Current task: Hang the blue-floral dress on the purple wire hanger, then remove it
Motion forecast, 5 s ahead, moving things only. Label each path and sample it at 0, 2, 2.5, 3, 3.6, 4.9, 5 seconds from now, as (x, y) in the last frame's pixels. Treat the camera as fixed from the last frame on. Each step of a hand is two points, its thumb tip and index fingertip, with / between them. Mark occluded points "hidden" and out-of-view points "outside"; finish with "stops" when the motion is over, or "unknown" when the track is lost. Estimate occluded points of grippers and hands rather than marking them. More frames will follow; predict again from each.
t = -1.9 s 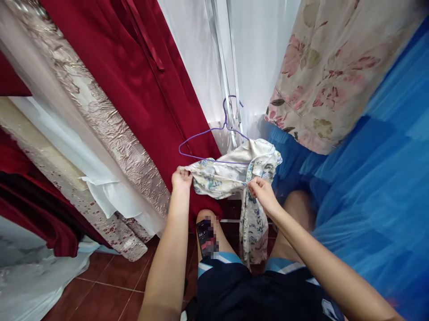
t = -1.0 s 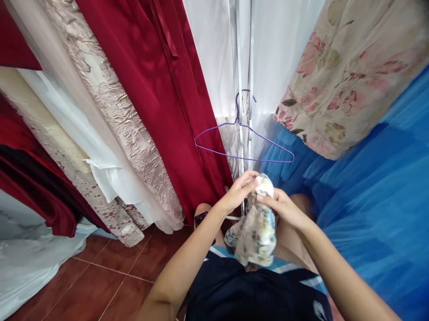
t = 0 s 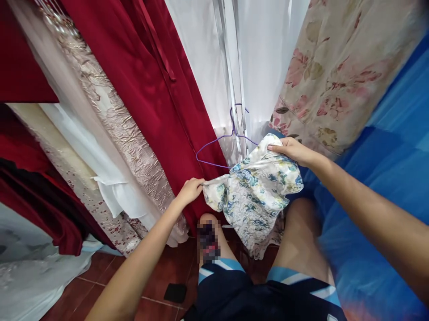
blue-floral white dress: (256, 193) hidden (247, 210) (256, 202) (252, 200) (248, 205) (247, 205)
purple wire hanger: (233, 150) hidden hidden (244, 151) stops
right hand: (267, 149)/(268, 153) (274, 237)/(264, 238) (270, 246)/(268, 258) (270, 223)/(266, 223) (258, 216)/(261, 216) (262, 217)/(266, 228) (262, 218)/(266, 227)

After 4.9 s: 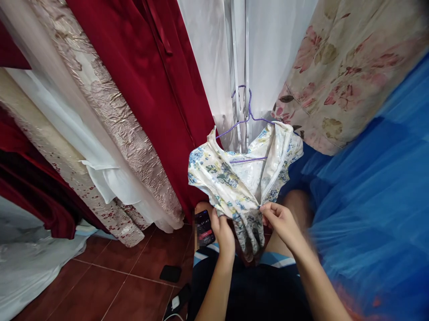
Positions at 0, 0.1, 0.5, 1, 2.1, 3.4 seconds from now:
blue-floral white dress: (245, 194) (245, 194) (258, 184) (254, 184) (247, 178) (253, 170)
left hand: (225, 214)/(221, 205) (216, 215)/(210, 207) (255, 212)/(257, 212) (249, 214)/(250, 215) (249, 218)/(250, 222) (197, 117)/(201, 125)
right hand: (259, 206)/(262, 217) (259, 207)/(261, 216) (257, 209)/(262, 220) (248, 211)/(255, 218) (254, 157)/(256, 160) (252, 166)/(256, 170)

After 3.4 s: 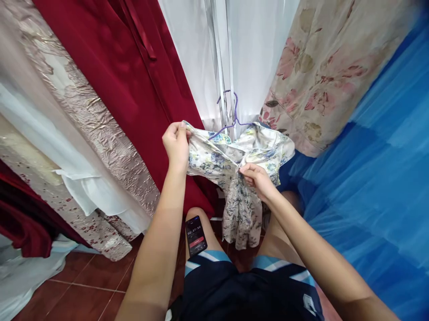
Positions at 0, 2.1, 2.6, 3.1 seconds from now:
blue-floral white dress: (240, 174) (239, 225) (232, 222) (265, 199)
left hand: (182, 122)/(186, 130) (251, 184)/(254, 187) (241, 173)/(242, 173) (228, 216)/(233, 218)

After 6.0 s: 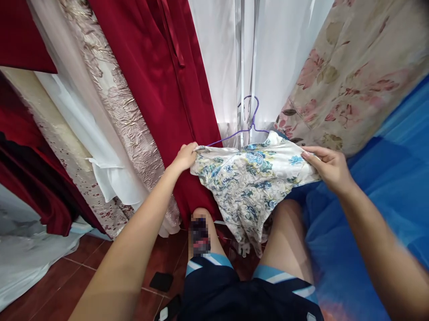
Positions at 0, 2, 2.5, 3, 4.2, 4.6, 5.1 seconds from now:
blue-floral white dress: (251, 185) (237, 201) (237, 200) (239, 200) (238, 189) (238, 186) (241, 190)
purple wire hanger: (252, 139) hidden (238, 147) stops
right hand: (303, 155)/(298, 149) (259, 226)/(259, 222) (242, 212)/(244, 213) (257, 214)/(259, 221) (246, 152)/(246, 154) (250, 150)/(248, 153) (245, 157)/(247, 162)

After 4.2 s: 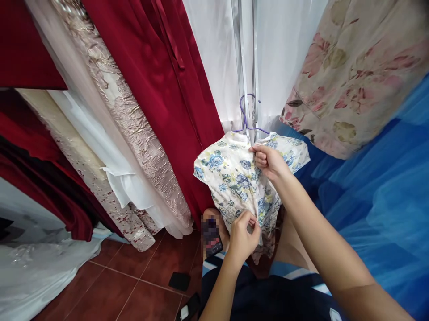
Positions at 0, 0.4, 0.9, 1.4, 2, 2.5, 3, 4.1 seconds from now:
blue-floral white dress: (248, 185) (248, 183) (251, 187) (251, 180) (261, 214) (269, 224) (284, 195) (260, 184)
left hand: (255, 224)/(256, 227) (253, 203)/(257, 199) (249, 140)/(250, 144) unknown
right hand: (253, 147)/(253, 149) (257, 146)/(255, 148) (253, 153)/(255, 157) (260, 188)/(263, 194) (268, 203)/(273, 211) (275, 195)/(272, 197) (294, 133)/(292, 139) (290, 142)/(282, 149)

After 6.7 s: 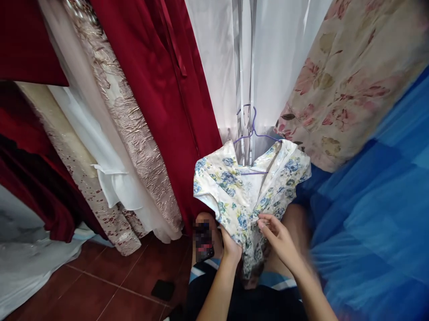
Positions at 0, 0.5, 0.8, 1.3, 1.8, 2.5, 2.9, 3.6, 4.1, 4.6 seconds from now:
blue-floral white dress: (249, 198) (251, 195) (253, 193) (253, 190) (251, 191) (249, 179) (257, 191) (274, 189) (254, 220) (264, 211)
right hand: (259, 224)/(258, 218) (253, 215)/(260, 226) (250, 220)/(255, 234) (253, 190)/(253, 197) (256, 145)/(256, 150) (254, 173)/(259, 180) (256, 190)/(260, 196) (272, 178)/(298, 164) (258, 195)/(260, 200) (290, 169)/(290, 172)

